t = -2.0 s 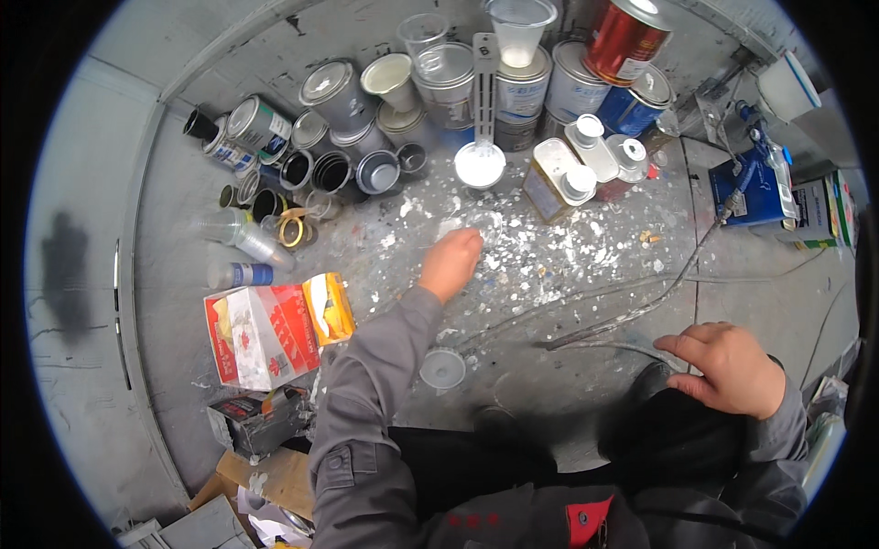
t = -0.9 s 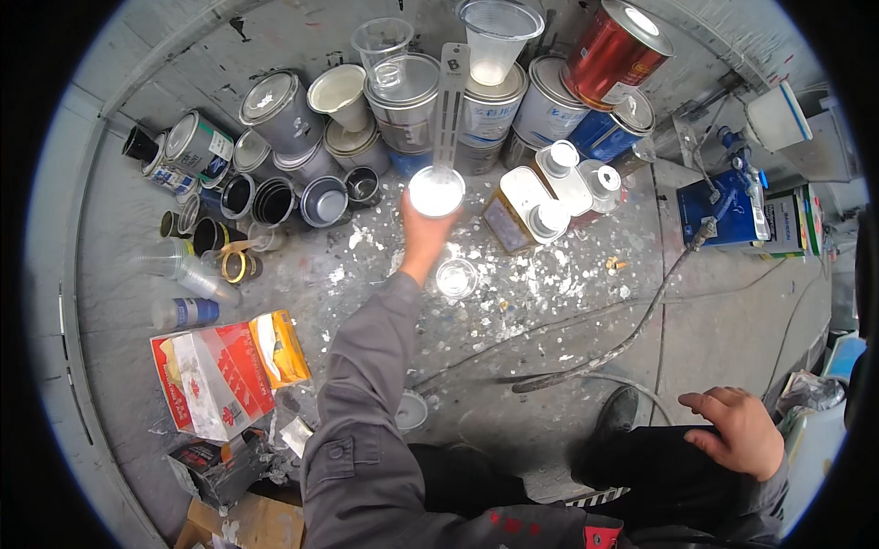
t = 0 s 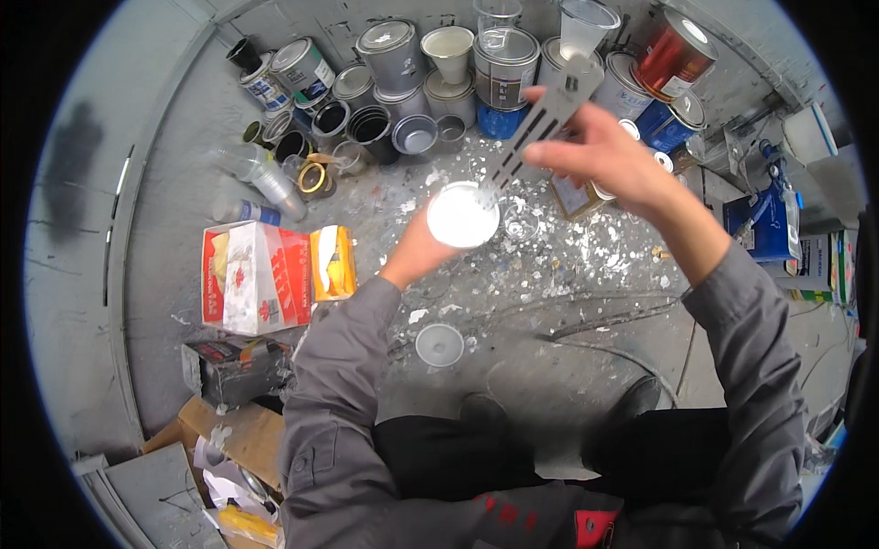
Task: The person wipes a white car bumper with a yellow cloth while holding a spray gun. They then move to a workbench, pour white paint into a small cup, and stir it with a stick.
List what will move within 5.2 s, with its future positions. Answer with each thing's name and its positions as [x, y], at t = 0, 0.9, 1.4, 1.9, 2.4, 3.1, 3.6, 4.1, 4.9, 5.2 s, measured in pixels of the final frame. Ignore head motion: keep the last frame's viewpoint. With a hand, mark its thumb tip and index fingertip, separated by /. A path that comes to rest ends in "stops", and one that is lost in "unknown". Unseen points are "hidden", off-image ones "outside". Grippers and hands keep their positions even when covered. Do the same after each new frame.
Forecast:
plastic mixing cup of white paint: [463, 215] [475, 261] [497, 216] [493, 219] [495, 218] [499, 218] [501, 216] [500, 217] [492, 217] [485, 221]
slotted metal stirring stick: [540, 126] [477, 194] [583, 156] [593, 168] [596, 174] [606, 173] [614, 170] [632, 171] [650, 180] [651, 180]
left hand: [477, 248]/[460, 194] [511, 263]/[481, 221] [505, 247]/[491, 186] [496, 243]/[481, 195] [496, 240]/[481, 195] [500, 240]/[489, 199] [498, 238]/[488, 193] [489, 235]/[484, 191] [494, 244]/[477, 193] [489, 249]/[469, 198]
right hand: [531, 154]/[530, 113] [459, 220]/[456, 211] [549, 172]/[527, 162] [555, 180]/[537, 173] [558, 184]/[541, 176] [569, 182]/[552, 174] [578, 179]/[561, 170] [598, 176]/[580, 167] [621, 181]/[604, 172] [621, 180]/[604, 170]

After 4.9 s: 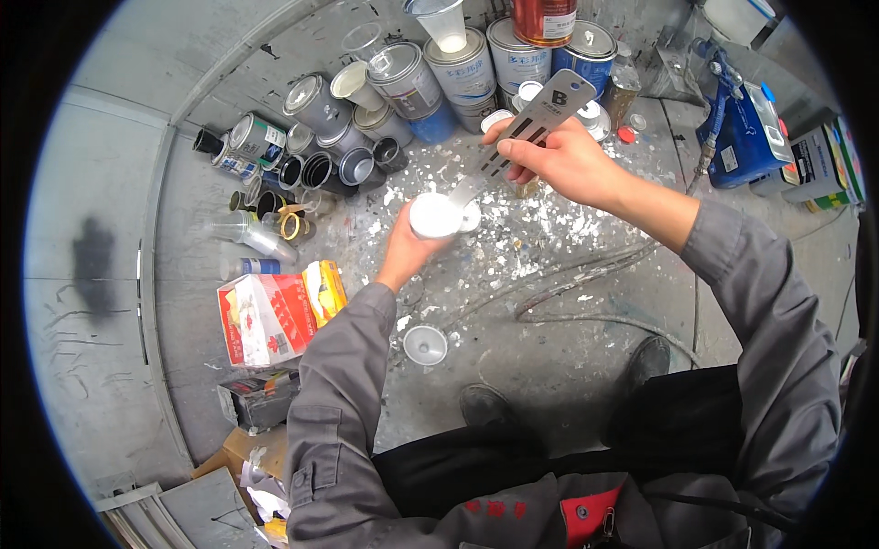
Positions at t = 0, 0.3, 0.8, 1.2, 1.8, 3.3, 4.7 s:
plastic mixing cup of white paint: [435, 217] [431, 222] [429, 218] [427, 214] [425, 229] [488, 263] [475, 265]
slotted metal stirring stick: [522, 135] [524, 134] [511, 171] [492, 211] [467, 198] [505, 288] [496, 260]
left hand: [450, 240]/[424, 198] [448, 245]/[420, 204] [448, 241]/[421, 201] [450, 232]/[419, 196] [442, 251]/[417, 204] [476, 288]/[472, 250] [398, 209]/[404, 195]
right hand: [500, 147]/[488, 144] [499, 146]/[487, 142] [492, 189]/[485, 182] [480, 228]/[465, 219] [461, 216]/[457, 207] [519, 302]/[474, 285] [494, 273]/[468, 269]

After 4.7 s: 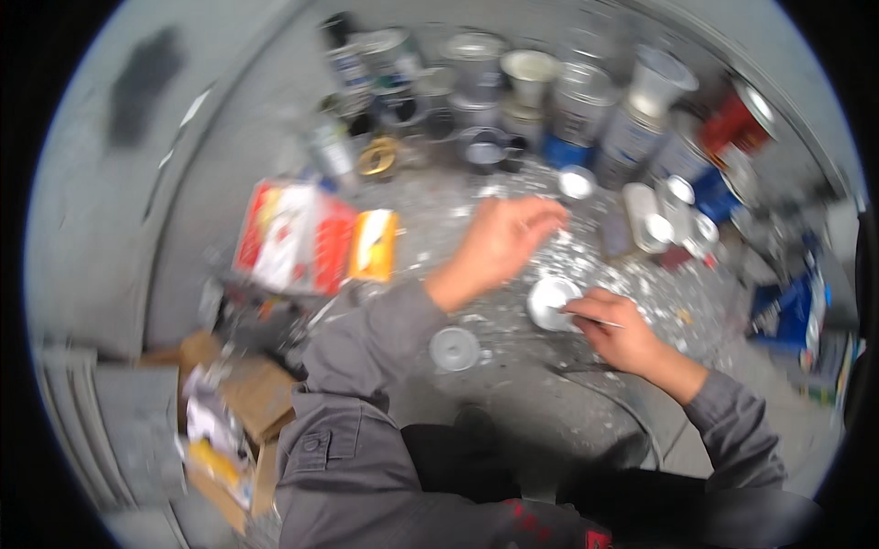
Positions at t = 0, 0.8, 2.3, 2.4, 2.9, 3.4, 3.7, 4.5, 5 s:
slotted metal stirring stick: [588, 317] [589, 305] [595, 306] stops
white paper cone strainer: hidden hidden [307, 230] [305, 229] [310, 236] [311, 237] [311, 238] [310, 238] [291, 244]
left hand: [540, 226]/[551, 216] [266, 225]/[262, 210] [310, 247]/[303, 243] [310, 248]/[302, 244] [311, 247]/[314, 247] [311, 247]/[315, 246] [311, 247]/[316, 247] [310, 248]/[312, 249] [274, 241]/[274, 242]
right hand: [578, 327]/[561, 313] [586, 312]/[577, 306] [584, 312]/[578, 307] [585, 311]/[579, 305] [590, 307]/[585, 303] stops

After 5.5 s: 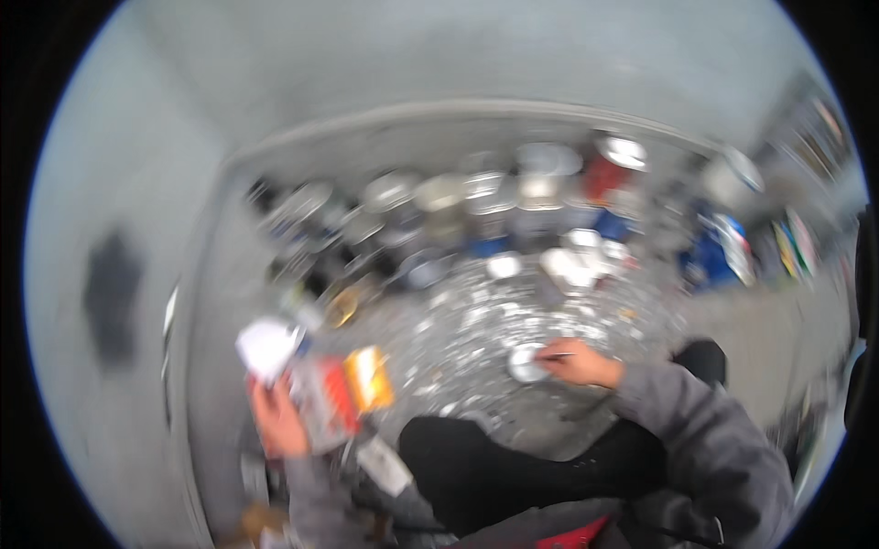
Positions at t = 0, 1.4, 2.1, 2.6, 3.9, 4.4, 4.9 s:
plastic mixing cup of white paint: [527, 362] [527, 362] [531, 362] [602, 323] [766, 295] [745, 307] [738, 302]
slotted metal stirring stick: [552, 357] hidden hidden [652, 239] [751, 208] [750, 246] [742, 234]
white paper cone strainer: [269, 346] [744, 162] stops
dark rectangular metal can: hidden [761, 258] [761, 258] [761, 258] [727, 330] [722, 338] [726, 320]
red can cap: hidden [740, 243] [740, 243] [740, 243] [740, 243] [725, 314] [723, 316]
left hand: [276, 385]/[268, 372] [483, 419]/[475, 409] [522, 379]/[502, 350] [565, 358]/[546, 312] [733, 318]/[730, 279] [724, 328]/[722, 290] [717, 322]/[715, 284]
right hand: [542, 364]/[534, 359] [547, 359]/[538, 360] [541, 328]/[543, 331] [662, 260]/[654, 237] [719, 346]/[736, 327] [722, 317]/[724, 322] [728, 333]/[732, 327]

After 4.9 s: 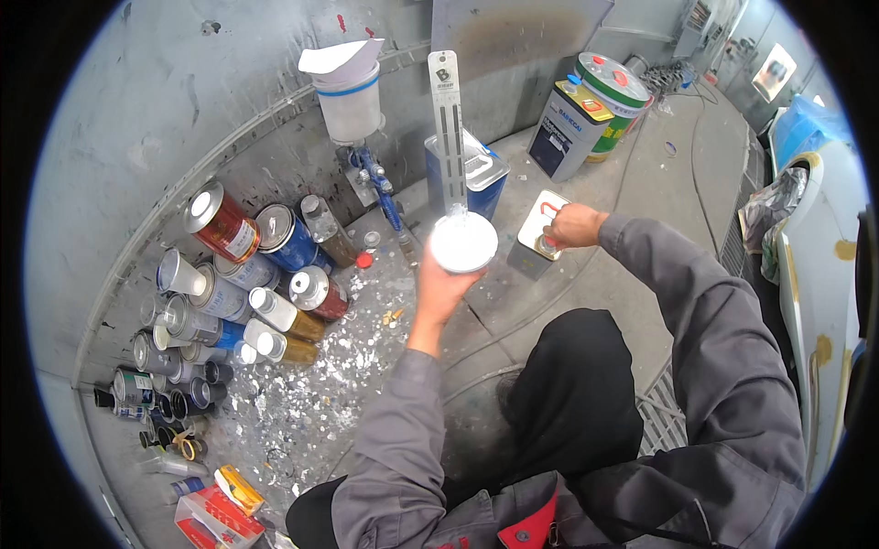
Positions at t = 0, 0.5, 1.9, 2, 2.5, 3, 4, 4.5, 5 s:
plastic mixing cup of white paint: [463, 243] [447, 246] [446, 243] [446, 242] [451, 250] [457, 266] [474, 273] stops
slotted metal stirring stick: [449, 133] [428, 137] [432, 131] [434, 128] [436, 142] [445, 170] [494, 179] stops
dark rectangular metal can: [540, 235] [535, 259] [531, 252] [531, 252] [531, 252] [532, 258] [574, 261] stops
red can cap: [529, 235] [522, 241] [524, 233] [526, 227] [554, 245] stops
left hand: [485, 271]/[452, 224] [472, 271]/[437, 227] [475, 266]/[438, 223] [475, 265]/[438, 221] [477, 277]/[443, 232] [479, 293]/[448, 251] [499, 294]/[472, 251] stops
right hand: [557, 245]/[560, 235] [515, 243]/[543, 254] [533, 244]/[519, 243] [537, 236]/[519, 234] [556, 265]/[539, 223] [550, 270]/[528, 236] [565, 265]/[545, 232] [565, 268]/[551, 235] [567, 270]/[550, 241]

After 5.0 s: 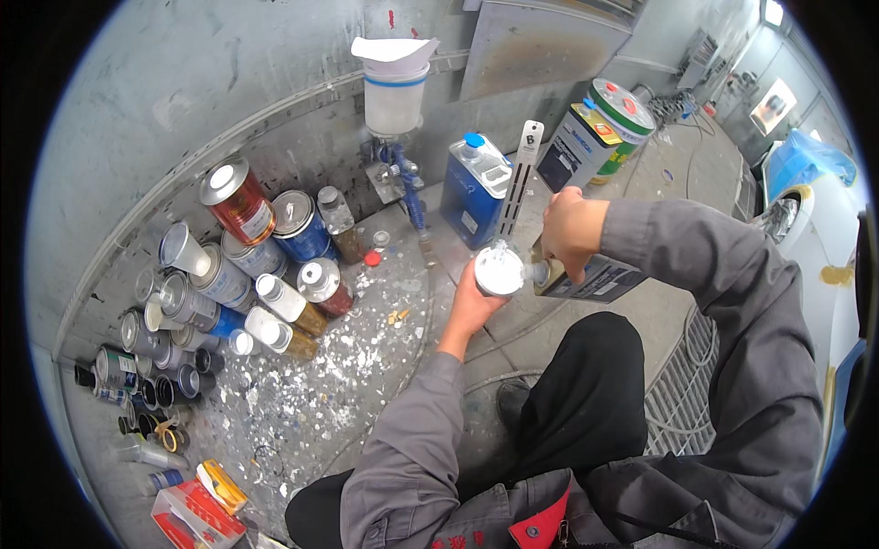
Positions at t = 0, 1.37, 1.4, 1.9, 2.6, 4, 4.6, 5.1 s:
plastic mixing cup of white paint: [499, 270] [439, 291] [440, 291] [445, 290] [446, 291] [464, 244] [489, 248] [484, 250]
slotted metal stirring stick: [519, 185] [409, 186] [410, 186] [419, 173] [420, 177] [460, 118] [499, 129] [498, 133]
dark rectangular metal can: [591, 272] hidden hidden [541, 170] stops
blue rectangular metal can: [475, 189] [475, 189] [475, 189] [475, 189] [475, 189] [602, 196] [624, 242] [627, 244]
blue can cap: [474, 140] [467, 145] [468, 143] [468, 144] [505, 177] hidden hidden hidden
left hand: [513, 295]/[490, 253] [463, 313]/[422, 275] [463, 313]/[422, 275] [470, 311]/[428, 271] [472, 312]/[433, 272] [488, 273]/[455, 222] [512, 272]/[476, 225] [505, 274]/[467, 227]
right hand: [582, 278]/[566, 251] [455, 147]/[478, 145] [457, 147]/[477, 147] [470, 153]/[465, 142] [501, 188]/[513, 175] [631, 209]/[599, 162] [612, 257]/[595, 219] [597, 257]/[583, 219]

